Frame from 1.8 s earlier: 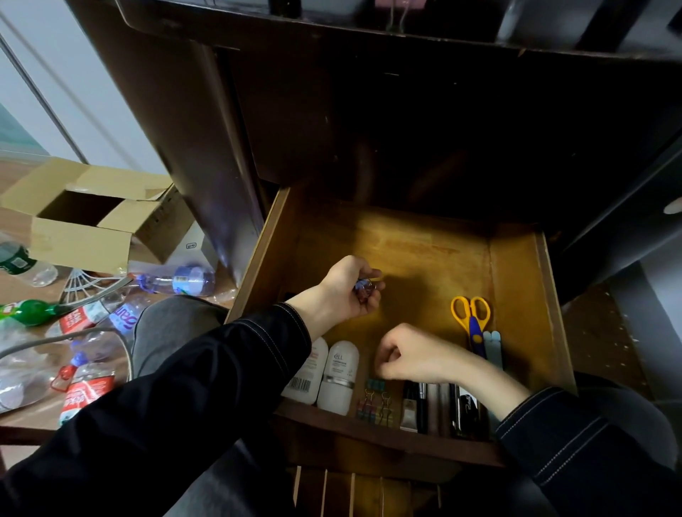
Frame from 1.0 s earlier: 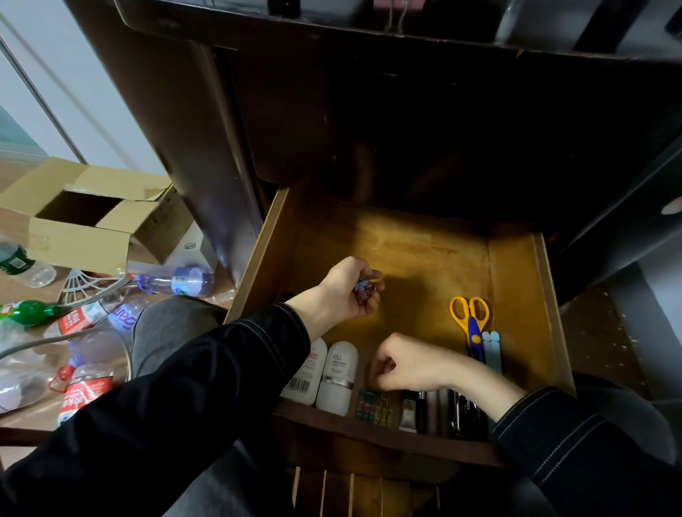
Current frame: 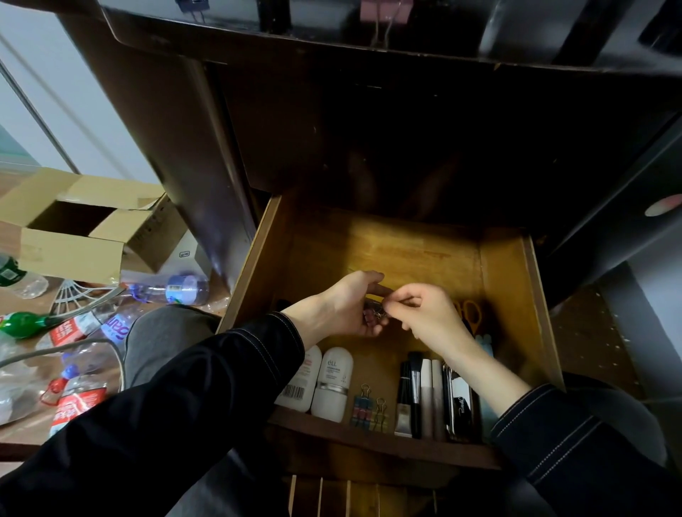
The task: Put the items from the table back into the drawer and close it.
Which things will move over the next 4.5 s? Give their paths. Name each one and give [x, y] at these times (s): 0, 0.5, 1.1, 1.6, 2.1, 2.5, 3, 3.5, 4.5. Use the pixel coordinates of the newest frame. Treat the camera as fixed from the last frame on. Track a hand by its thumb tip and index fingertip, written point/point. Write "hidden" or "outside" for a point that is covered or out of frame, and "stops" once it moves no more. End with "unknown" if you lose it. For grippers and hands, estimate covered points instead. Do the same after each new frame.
small blue binder clip: [374, 306] [379, 298] [384, 398] [379, 406] stops
small pink binder clip: hidden hidden hidden hidden [374, 317] [372, 346] [367, 389] stops
small blue binder clip: hidden hidden hidden hidden [365, 313] [344, 298] [349, 300] [350, 300] [387, 376]
left hand: [381, 280]/[394, 300] [370, 277]/[381, 291] [357, 282]/[371, 284] [358, 282]/[372, 285] [378, 283]/[392, 300] [353, 278]/[362, 279] [358, 280]/[368, 282] [358, 281]/[369, 282] [368, 350]/[368, 352]
right hand: [384, 300]/[381, 303] [390, 295]/[389, 289] [384, 388]/[378, 381] [383, 395]/[377, 386] [377, 317]/[377, 316] [374, 342]/[372, 343] [369, 378]/[370, 382] [367, 380]/[370, 383] [388, 366]/[392, 371]

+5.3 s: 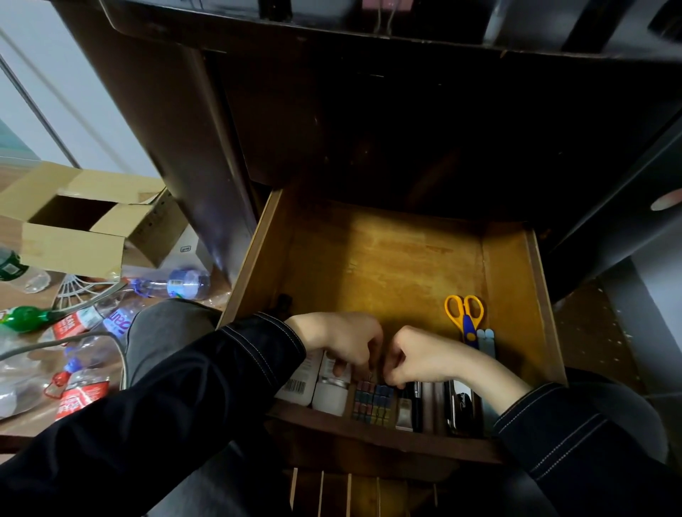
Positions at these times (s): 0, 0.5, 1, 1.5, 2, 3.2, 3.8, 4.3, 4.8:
small blue binder clip: hidden hidden outside outside outside outside [399, 268] [398, 296] [391, 317]
large pink binder clip: [387, 4] [387, 4] [387, 4] [387, 4] [387, 4] [377, 11] [410, 283] [400, 307] [374, 283]
left hand: [366, 373]/[370, 362] [365, 371]/[369, 364] [367, 368]/[368, 359] [368, 283]/[368, 288] [277, 9]/[277, 30] outside [411, 260]/[428, 269] [399, 285]/[402, 294] [375, 269]/[374, 279]
right hand: [391, 381]/[394, 384] [392, 383]/[392, 386] [387, 374]/[394, 379] [421, 291]/[419, 284] [441, 6]/[449, 13] outside [410, 257]/[406, 261] [399, 282]/[396, 273] [389, 309]/[393, 311]

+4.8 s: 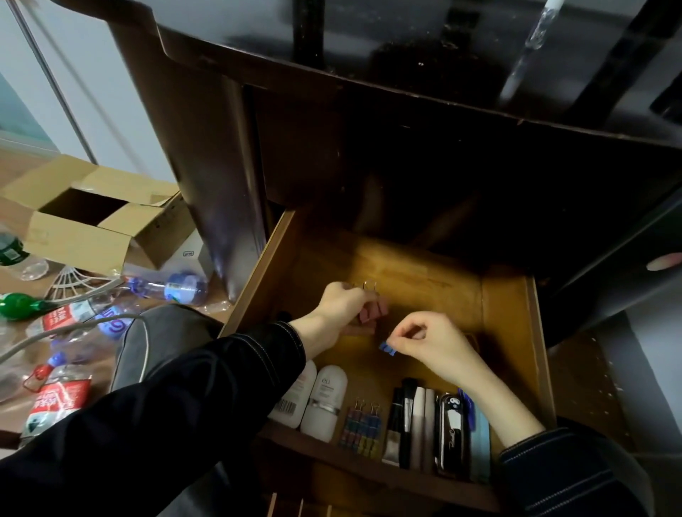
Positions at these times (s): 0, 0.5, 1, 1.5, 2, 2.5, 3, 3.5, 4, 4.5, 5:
small blue binder clip: [388, 348] [370, 401] [368, 407] stops
large pink binder clip: [373, 310] [373, 307] [373, 308] [384, 354] [379, 358] [379, 376] [373, 388] stops
left hand: [376, 297]/[375, 307] [375, 295]/[365, 296] [376, 296]/[366, 297] [383, 348]/[383, 353] [372, 337]/[372, 335] [350, 332]/[351, 319] [357, 332]/[349, 322] [358, 332]/[349, 322] [357, 324]/[352, 317] [452, 257]/[449, 259] [544, 58]/[526, 13]
right hand: [387, 339]/[391, 341] [371, 391]/[373, 392] [369, 396]/[371, 397] [388, 327]/[386, 335] [392, 331]/[390, 342] [382, 344]/[385, 360] [374, 358]/[378, 371] [371, 366]/[374, 373] [396, 322]/[392, 341] [560, 223]/[550, 228] [654, 72]/[648, 84]

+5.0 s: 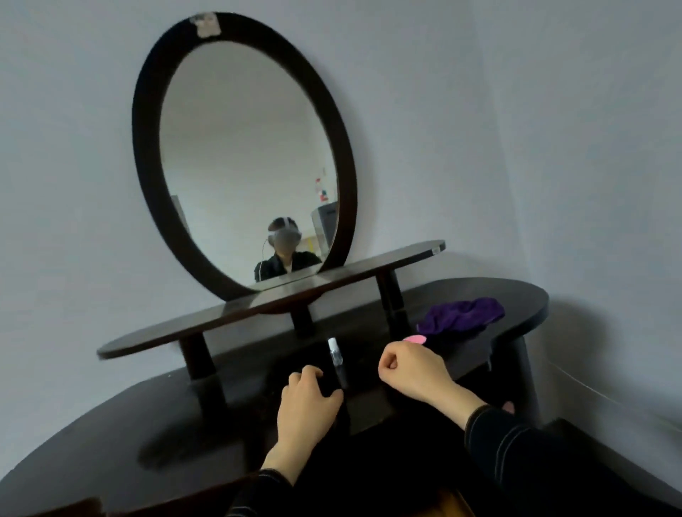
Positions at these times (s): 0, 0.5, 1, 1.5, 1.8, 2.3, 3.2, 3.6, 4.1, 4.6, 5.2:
small clear bottle with white cap: [336, 353] [334, 347] [355, 365] outside outside outside hidden hidden hidden hidden hidden
round black jar with pink top: [415, 341] [415, 341] [403, 354] outside outside outside outside outside outside outside outside
left hand: [338, 387]/[320, 369] [345, 349]/[322, 333] [359, 365]/[362, 370] outside outside outside outside outside outside outside outside
right hand: [383, 368]/[386, 372] [395, 352]/[403, 318] [384, 364]/[395, 334] outside outside outside outside outside outside outside outside

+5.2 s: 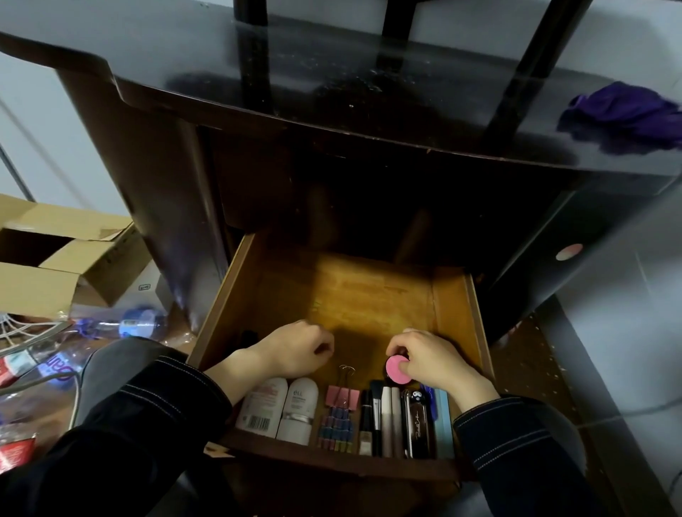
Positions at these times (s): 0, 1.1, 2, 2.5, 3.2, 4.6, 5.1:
dark wooden drawer: [350, 352] [350, 352] [350, 352] [350, 352] [348, 341] [360, 281] [360, 282]
left hand: [329, 350]/[327, 358] [328, 347]/[325, 355] [322, 343]/[320, 352] [304, 405]/[294, 404] [298, 442]/[276, 422] [320, 296]/[306, 284] [322, 291]/[238, 265]
right hand: [401, 361]/[386, 352] [397, 349]/[386, 333] [398, 346]/[389, 331] [406, 463]/[408, 453] [404, 454]/[413, 434] [397, 311]/[408, 303] [399, 318]/[477, 311]

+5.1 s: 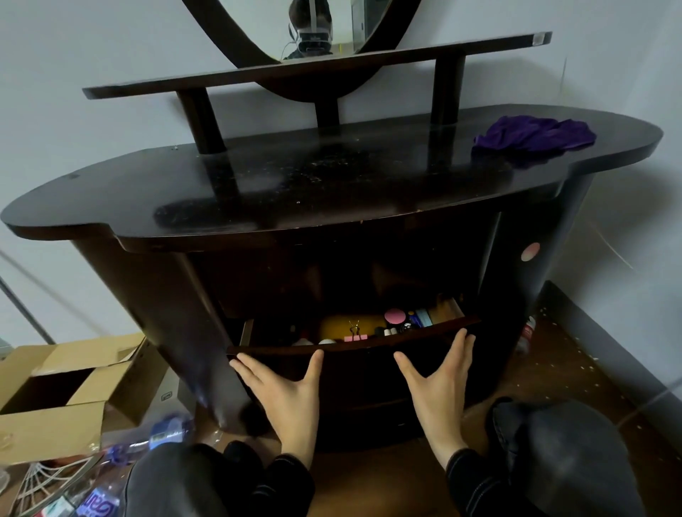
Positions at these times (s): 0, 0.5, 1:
left hand: [321, 352]/[244, 351] [325, 342]/[252, 339] [325, 324]/[259, 322]
right hand: [397, 356]/[464, 329] [389, 337]/[457, 314] [383, 319]/[440, 299]

